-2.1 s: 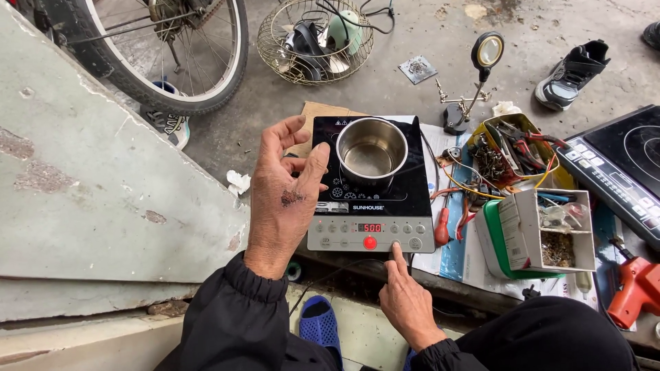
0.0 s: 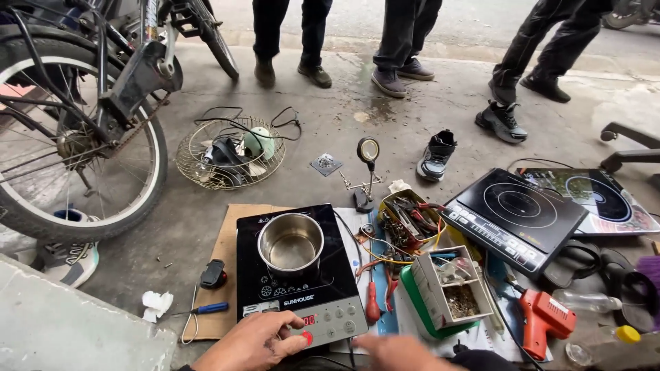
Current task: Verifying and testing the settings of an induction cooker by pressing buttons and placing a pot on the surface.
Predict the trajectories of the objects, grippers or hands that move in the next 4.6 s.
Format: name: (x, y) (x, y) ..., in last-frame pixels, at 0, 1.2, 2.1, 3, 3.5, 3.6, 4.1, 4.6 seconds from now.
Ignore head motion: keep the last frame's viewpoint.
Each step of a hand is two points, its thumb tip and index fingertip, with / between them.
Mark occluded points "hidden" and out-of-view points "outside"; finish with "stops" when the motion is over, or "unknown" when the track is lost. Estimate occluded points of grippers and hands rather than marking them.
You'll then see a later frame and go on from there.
left hand: (304, 343)/(300, 335) (302, 344)/(297, 343) (304, 341)/(296, 336) (298, 338)/(279, 348) (297, 338)/(272, 353) (297, 338)/(273, 353) (297, 338)/(286, 342) (298, 338)/(287, 338)

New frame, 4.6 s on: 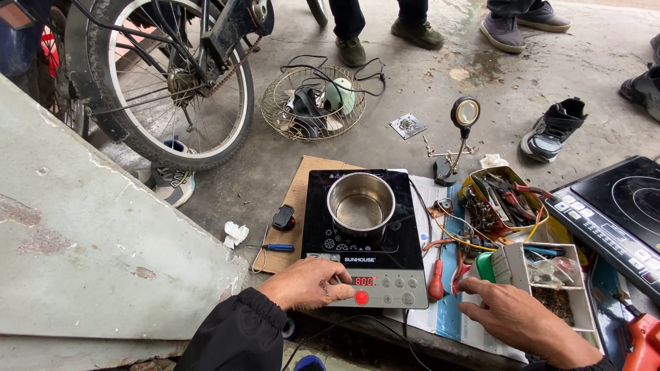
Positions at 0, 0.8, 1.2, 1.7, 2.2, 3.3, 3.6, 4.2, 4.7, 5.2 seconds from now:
left hand: (353, 293)/(343, 290) (352, 294)/(344, 291) (353, 293)/(334, 299) (342, 280)/(339, 278) (331, 279)/(328, 271) (326, 281)/(323, 277) (327, 280)/(323, 277) (337, 276)/(335, 271) (335, 274)/(336, 272) (328, 282)/(325, 281)
right hand: (461, 307)/(458, 293) (461, 308)/(459, 294) (463, 306)/(458, 293) (486, 280)/(480, 268) (503, 274)/(500, 258) (495, 287)/(491, 272) (493, 288)/(490, 273) (486, 295)/(475, 278) (481, 297)/(477, 279) (418, 311)/(412, 295)

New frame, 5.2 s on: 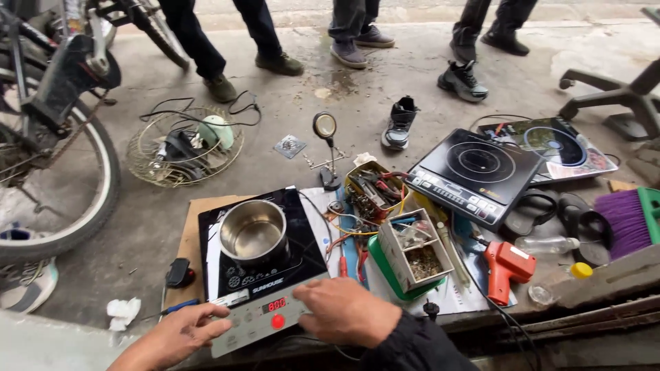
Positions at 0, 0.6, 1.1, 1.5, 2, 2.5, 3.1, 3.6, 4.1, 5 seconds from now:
left hand: (229, 323)/(230, 323) (232, 350)/(233, 328) (214, 339)/(211, 328) (210, 338)/(208, 328) (209, 340)/(207, 330) (209, 342)/(206, 332) stops
right hand: (310, 317)/(306, 304) (327, 306)/(319, 287) (332, 298)/(329, 293) (327, 296)/(328, 282) (324, 295)/(326, 284) (327, 296)/(329, 283) (326, 297)/(330, 283) (334, 295)/(330, 282) (336, 296)/(332, 285) (335, 298)/(335, 291)

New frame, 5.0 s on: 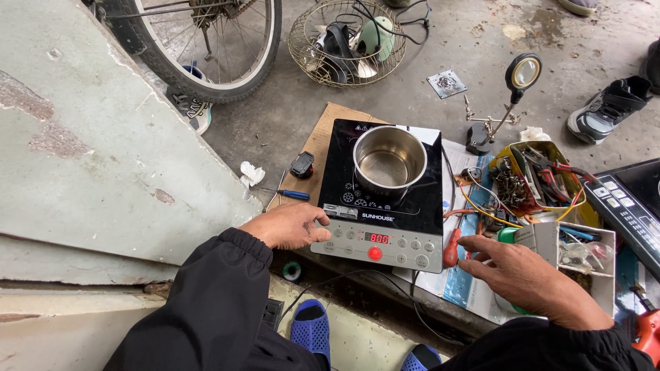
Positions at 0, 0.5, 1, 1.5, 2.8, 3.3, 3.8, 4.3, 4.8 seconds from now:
left hand: (326, 238)/(321, 228) (327, 237)/(323, 227) (344, 189)/(329, 200) (318, 235)/(313, 216) (324, 235)/(319, 222) (323, 235)/(319, 222) (320, 237)/(316, 221) (317, 236)/(310, 225) (316, 238)/(310, 226)
right hand: (464, 262)/(460, 254) (464, 259)/(461, 249) (475, 202)/(479, 205) (479, 239)/(473, 216) (470, 237)/(465, 225) (471, 237)/(465, 226) (475, 239)/(469, 225) stops

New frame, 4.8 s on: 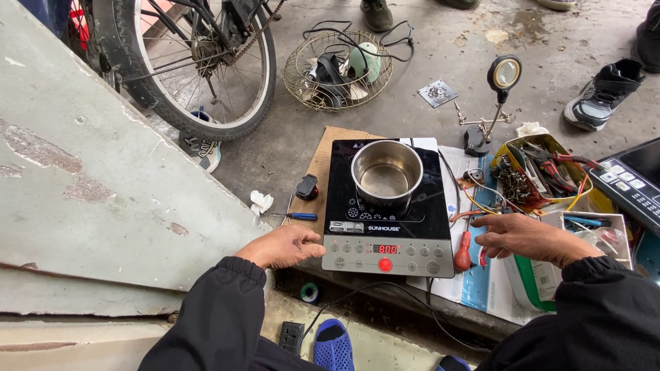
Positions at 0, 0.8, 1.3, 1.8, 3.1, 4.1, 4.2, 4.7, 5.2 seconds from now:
left hand: (321, 253)/(316, 243) (321, 253)/(316, 242) (322, 253)/(316, 242) (337, 237)/(335, 228) (348, 177)/(350, 174) (353, 179)/(347, 169) (353, 179)/(352, 169) (353, 179)/(356, 170) (324, 206)/(326, 205)
right hand: (480, 239)/(476, 226) (481, 238)/(477, 226) (479, 238)/(473, 226) (476, 238)/(467, 222) (464, 286)/(457, 260) (470, 282)/(464, 255) (470, 283)/(464, 256) (473, 284)/(467, 258) (477, 285)/(470, 258)

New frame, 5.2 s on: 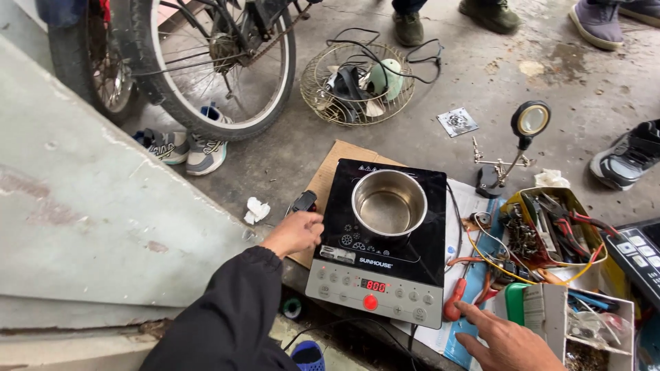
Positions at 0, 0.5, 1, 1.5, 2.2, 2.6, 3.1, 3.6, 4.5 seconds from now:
left hand: (317, 229)/(320, 226) (301, 261)/(303, 261) (304, 256)/(306, 250) (298, 258)/(302, 256) (306, 260)/(308, 247) (304, 261)/(305, 248) (301, 257)/(304, 247) (301, 260)/(304, 253) (313, 259)/(315, 256)
right hand: (463, 339)/(461, 307) (478, 334)/(479, 302) (432, 344)/(434, 309) outside/(348, 337) (381, 355)/(393, 335) (384, 353)/(392, 355) (382, 358)/(388, 359) (377, 360)/(385, 360) (372, 365)/(381, 354)

